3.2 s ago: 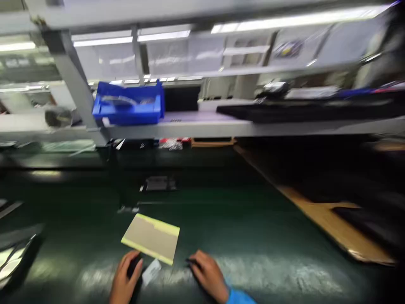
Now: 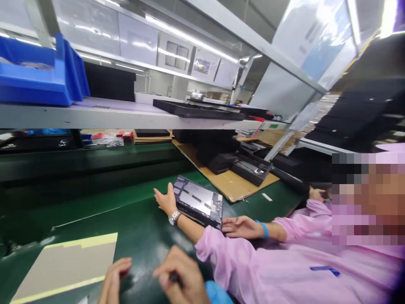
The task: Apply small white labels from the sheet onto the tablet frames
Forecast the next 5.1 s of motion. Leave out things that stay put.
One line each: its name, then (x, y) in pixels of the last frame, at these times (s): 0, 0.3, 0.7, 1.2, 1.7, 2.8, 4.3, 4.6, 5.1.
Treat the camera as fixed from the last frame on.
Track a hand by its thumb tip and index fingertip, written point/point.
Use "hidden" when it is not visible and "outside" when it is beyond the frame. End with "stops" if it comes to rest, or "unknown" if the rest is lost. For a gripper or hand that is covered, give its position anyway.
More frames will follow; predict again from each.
small white label sheet: (83, 301) (83, 301) (83, 301) (83, 301) (83, 301) outside outside outside outside
black tweezers: (175, 278) (253, 201) (234, 198) (225, 197) (193, 232) outside outside stops
black tablet frame with silver panels: (197, 198) (197, 198) (194, 197) (198, 200) (162, 235) (148, 266) stops
right hand: (183, 270)/(173, 270) (260, 183)/(251, 172) (222, 172)/(230, 176) (232, 187)/(239, 196) (211, 221)/(205, 215) (135, 302)/(131, 297) (155, 287)/(151, 284) stops

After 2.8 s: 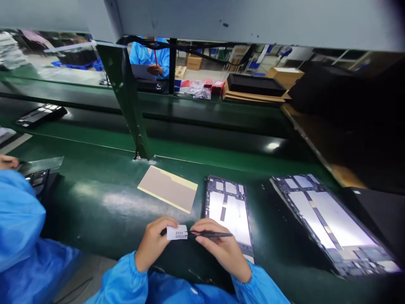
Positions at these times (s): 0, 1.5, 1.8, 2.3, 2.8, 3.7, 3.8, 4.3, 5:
small white label sheet: (177, 232) (198, 233) (198, 234) (198, 235) (188, 211) (186, 208) stops
black tweezers: (212, 235) (229, 238) (229, 238) (229, 238) (265, 274) (251, 280) (251, 280) (251, 280) (266, 277)
left hand: (202, 224)/(204, 224) (220, 230)/(221, 227) (221, 231)/(222, 236) (221, 231)/(225, 234) (209, 218)/(200, 200) (244, 245)/(248, 244) (244, 245)/(248, 244) (245, 247)/(249, 246) (245, 249)/(253, 249)
right hand: (222, 230)/(219, 224) (241, 234)/(237, 228) (241, 234)/(237, 230) (242, 233)/(237, 230) (283, 265)/(281, 262) (266, 267)/(266, 263) (266, 267)/(265, 262) (266, 267)/(265, 263) (283, 269)/(282, 267)

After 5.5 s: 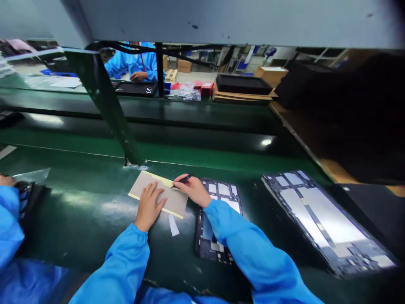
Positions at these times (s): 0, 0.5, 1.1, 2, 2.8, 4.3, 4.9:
black tweezers: (182, 180) (173, 177) (232, 219) (235, 244) (233, 248) (172, 176) (246, 246)
left hand: (190, 191)/(190, 184) (191, 193)/(191, 186) (195, 197)/(197, 193) (239, 252)/(240, 249) (239, 251)/(242, 251) (190, 194)/(191, 186) (258, 260)/(259, 251)
right hand: (199, 176)/(201, 175) (191, 171)/(194, 170) (250, 211)/(248, 211) (255, 251)/(252, 248) (255, 256)/(251, 255) (190, 169)/(194, 169) (273, 253)/(269, 249)

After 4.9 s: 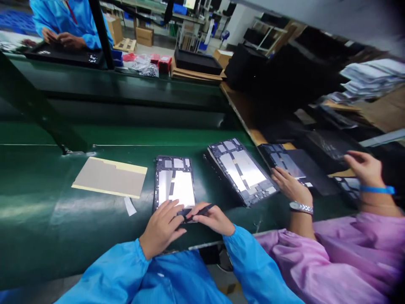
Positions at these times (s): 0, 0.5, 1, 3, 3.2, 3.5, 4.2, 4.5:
small white label sheet: (130, 206) (130, 206) (130, 206) (130, 206) (130, 206) (130, 206) (121, 223) (129, 226)
black tweezers: (200, 212) (200, 214) (202, 213) (254, 161) (227, 195) (218, 207) (166, 211) (168, 218)
black tablet frame with silver panels: (242, 171) (242, 171) (242, 171) (231, 168) (201, 191) (180, 207) (176, 197) (176, 197)
left hand: (210, 220)/(211, 213) (207, 217)/(205, 210) (207, 219)/(206, 216) (262, 174)/(248, 162) (216, 185)/(203, 170) (186, 200)/(182, 188) (153, 204)/(155, 200) (160, 207)/(162, 200)
right hand: (220, 210)/(218, 209) (216, 214)/(215, 213) (219, 213)/(216, 211) (277, 158)/(273, 163) (243, 185)/(239, 181) (226, 194)/(224, 194) (181, 200)/(180, 198) (180, 208)/(179, 205)

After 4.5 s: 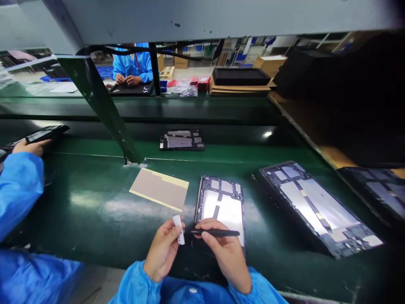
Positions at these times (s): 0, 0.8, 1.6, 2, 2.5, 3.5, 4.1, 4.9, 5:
small white label sheet: (179, 230) (182, 236) (177, 230) (173, 211) stops
black tweezers: (216, 232) (221, 242) (229, 246) (257, 240) (253, 251) (248, 249) (262, 254) (174, 172) (174, 173)
black tablet frame with silver panels: (220, 214) (220, 214) (220, 214) (219, 210) (217, 191) (219, 189) (217, 193) stops
left hand: (207, 219)/(206, 212) (212, 228)/(202, 230) (204, 224)/(196, 220) (231, 245)/(234, 238) (243, 231)/(247, 227) (242, 231)/(246, 226) (239, 230)/(250, 226) (189, 187)/(186, 177) (190, 187)/(187, 177)
right hand: (227, 225)/(225, 222) (230, 235)/(229, 232) (241, 238)/(239, 236) (279, 230)/(278, 228) (270, 238)/(269, 238) (263, 237)/(262, 236) (280, 241)/(279, 241) (188, 166)/(194, 163) (189, 167)/(195, 164)

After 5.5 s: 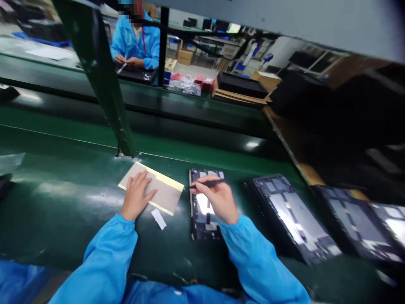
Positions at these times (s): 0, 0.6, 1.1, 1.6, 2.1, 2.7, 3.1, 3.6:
black tweezers: (208, 183) (238, 245) (232, 220) (229, 220) (237, 217) (235, 229) (238, 231) (239, 245)
left hand: (181, 182)/(179, 174) (232, 232)/(235, 225) (232, 232)/(233, 226) (232, 232)/(234, 226) (236, 244)/(239, 234) (231, 229)/(234, 229) (231, 227)/(236, 226) (238, 234)/(237, 231)
right hand: (221, 178)/(222, 177) (258, 239)/(258, 238) (253, 227)/(249, 223) (250, 229)/(247, 224) (258, 222)/(259, 217) (251, 226)/(252, 225) (254, 227)/(255, 228) (251, 240)/(253, 241)

